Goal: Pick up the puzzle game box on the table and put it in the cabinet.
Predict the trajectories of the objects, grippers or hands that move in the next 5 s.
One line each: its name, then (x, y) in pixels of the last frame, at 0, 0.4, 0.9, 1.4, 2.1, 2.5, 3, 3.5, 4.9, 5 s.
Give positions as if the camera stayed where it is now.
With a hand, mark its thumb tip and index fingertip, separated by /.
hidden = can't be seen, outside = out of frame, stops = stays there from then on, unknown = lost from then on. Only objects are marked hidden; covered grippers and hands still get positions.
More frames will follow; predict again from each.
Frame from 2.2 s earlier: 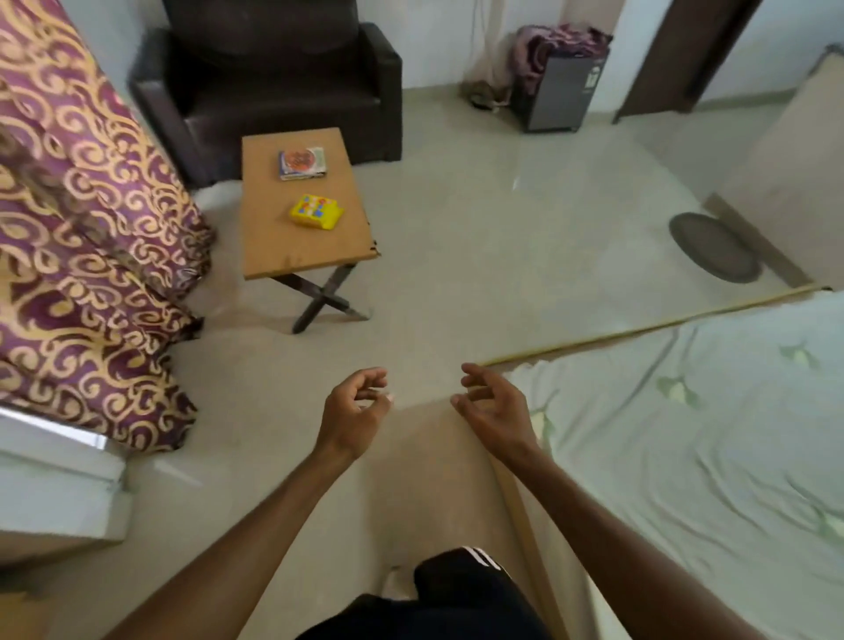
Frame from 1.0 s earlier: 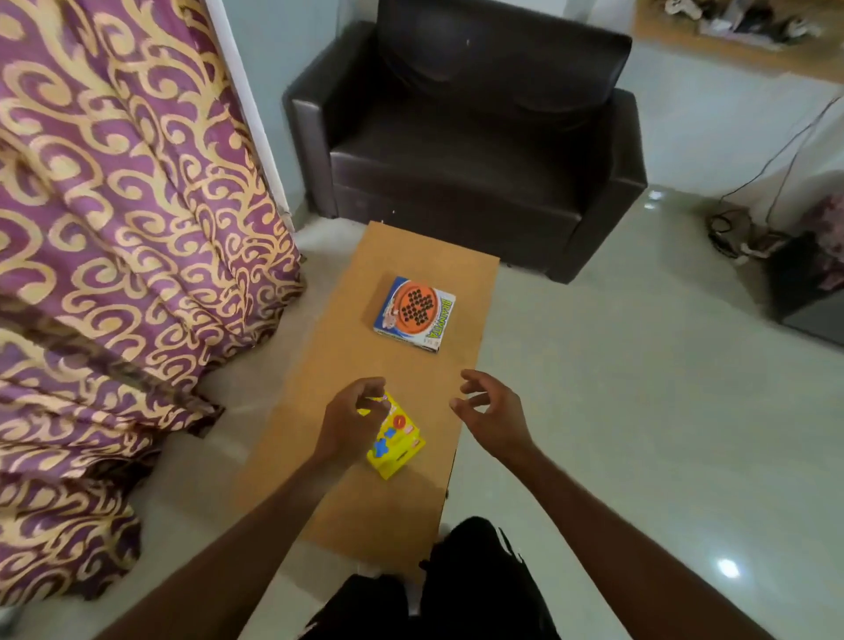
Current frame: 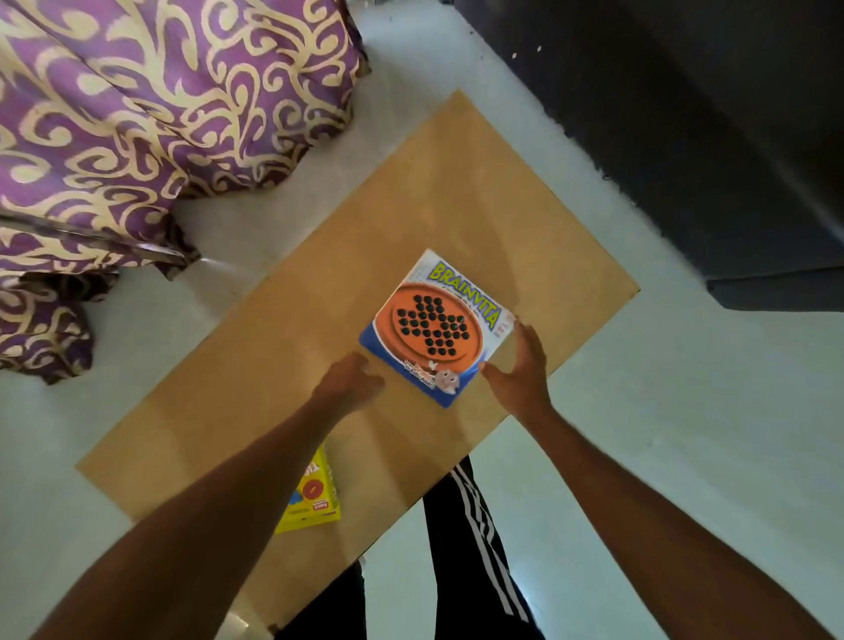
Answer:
Brainvita puzzle game box: (437, 327) (446, 325) (287, 516) outside outside outside outside outside hidden hidden
left hand: (380, 380)/(369, 372) (408, 341)/(396, 310) (217, 606)/(190, 574) outside outside outside outside outside unknown
right hand: (481, 367)/(516, 329) (467, 355)/(478, 326) (318, 537)/(327, 467) outside outside outside outside outside unknown

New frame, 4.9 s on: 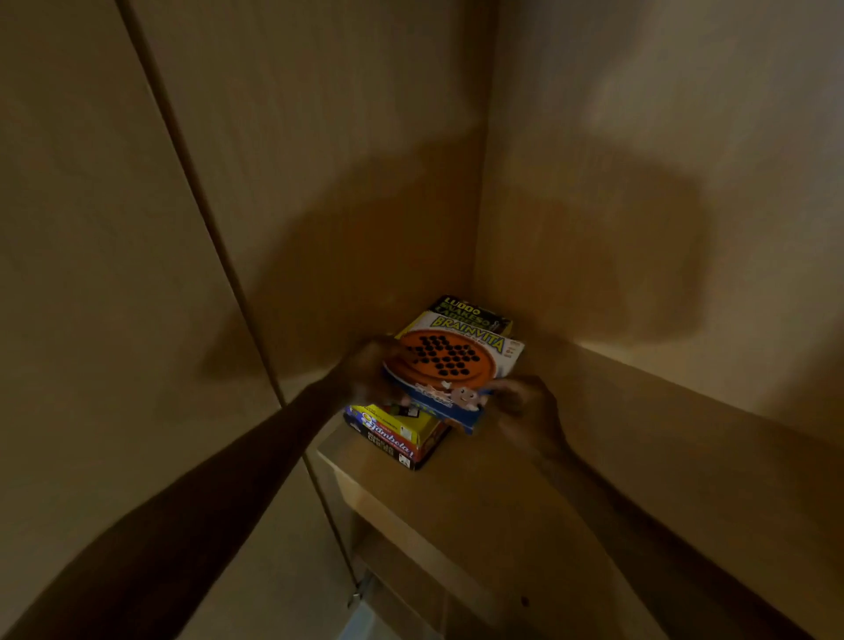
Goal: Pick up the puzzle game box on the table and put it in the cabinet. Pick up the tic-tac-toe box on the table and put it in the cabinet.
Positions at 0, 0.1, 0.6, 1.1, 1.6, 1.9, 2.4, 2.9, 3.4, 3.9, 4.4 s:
Brainvita puzzle game box: (448, 366) (441, 357) (423, 360) stops
left hand: (401, 407)/(411, 367) (389, 387)/(402, 364) (382, 448)/(379, 424) outside unknown
right hand: (485, 401)/(482, 392) (469, 402)/(467, 385) (459, 453)/(454, 423) outside unknown

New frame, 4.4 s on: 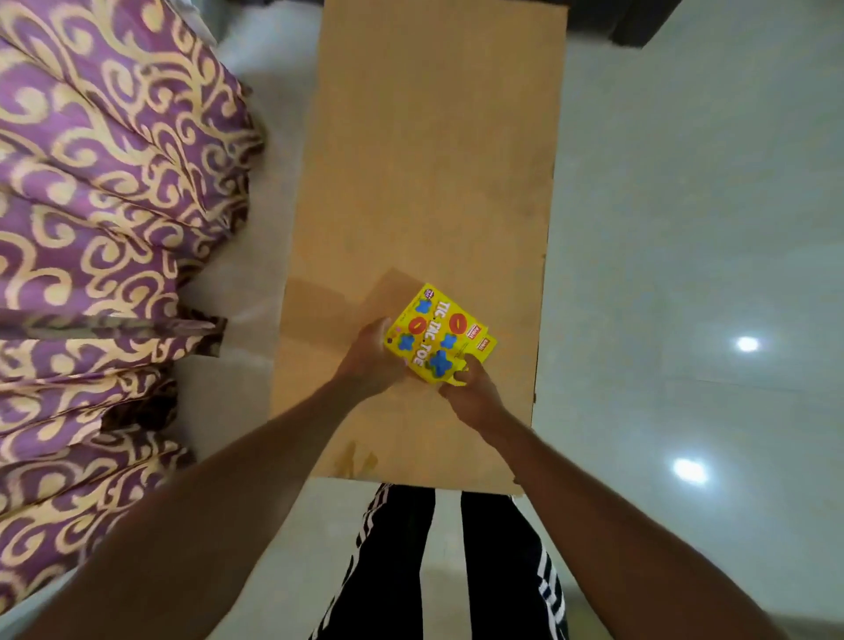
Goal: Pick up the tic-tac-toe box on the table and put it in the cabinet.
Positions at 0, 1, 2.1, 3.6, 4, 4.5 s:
yellow tic-tac-toe box: (439, 337) (441, 373) outside outside outside hidden
left hand: (416, 363)/(411, 339) (434, 422)/(416, 381) outside unknown
right hand: (436, 389)/(451, 361) (477, 393)/(462, 352) outside unknown

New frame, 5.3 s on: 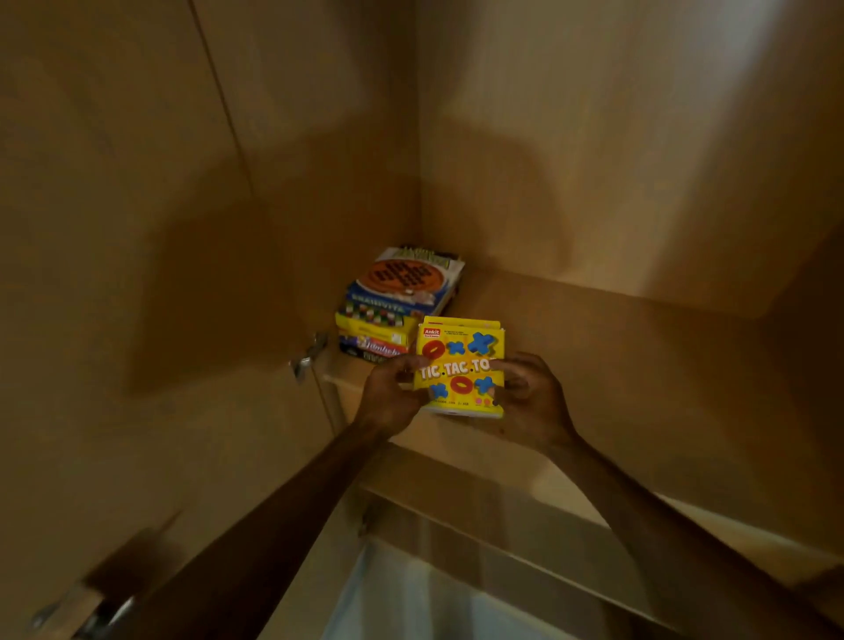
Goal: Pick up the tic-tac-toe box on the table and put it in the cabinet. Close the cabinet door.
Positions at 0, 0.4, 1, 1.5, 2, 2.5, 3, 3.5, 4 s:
yellow tic-tac-toe box: (460, 367) (438, 287) (390, 272) stops
left hand: (434, 394)/(428, 366) (418, 301)/(413, 282) (358, 316)/(361, 268) (392, 366)/(391, 345) (378, 551)/(378, 514) outside unknown
right hand: (494, 393)/(489, 366) (456, 307)/(459, 290) (402, 294)/(401, 271) (442, 356)/(441, 329) (441, 537)/(444, 491) outside unknown

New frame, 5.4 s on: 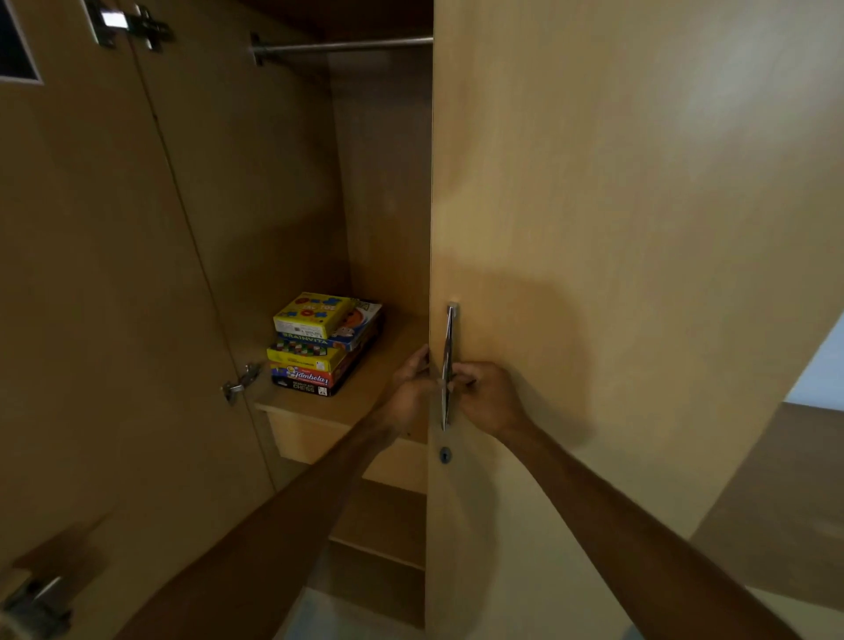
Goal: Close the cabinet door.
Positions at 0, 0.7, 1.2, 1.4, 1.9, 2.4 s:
wooden cabinet door: (607, 303) (388, 525) stops
wooden cabinet door: (105, 330) (105, 330) (105, 330) (159, 334) (303, 345) (350, 306)
left hand: (431, 385)/(431, 352) (259, 489)/(263, 469) outside outside (62, 515)/(76, 479) (318, 421)/(321, 413)
right hand: (454, 387)/(437, 380) (335, 466)/(334, 461) outside outside (99, 562)/(146, 542) (327, 449)/(382, 410)

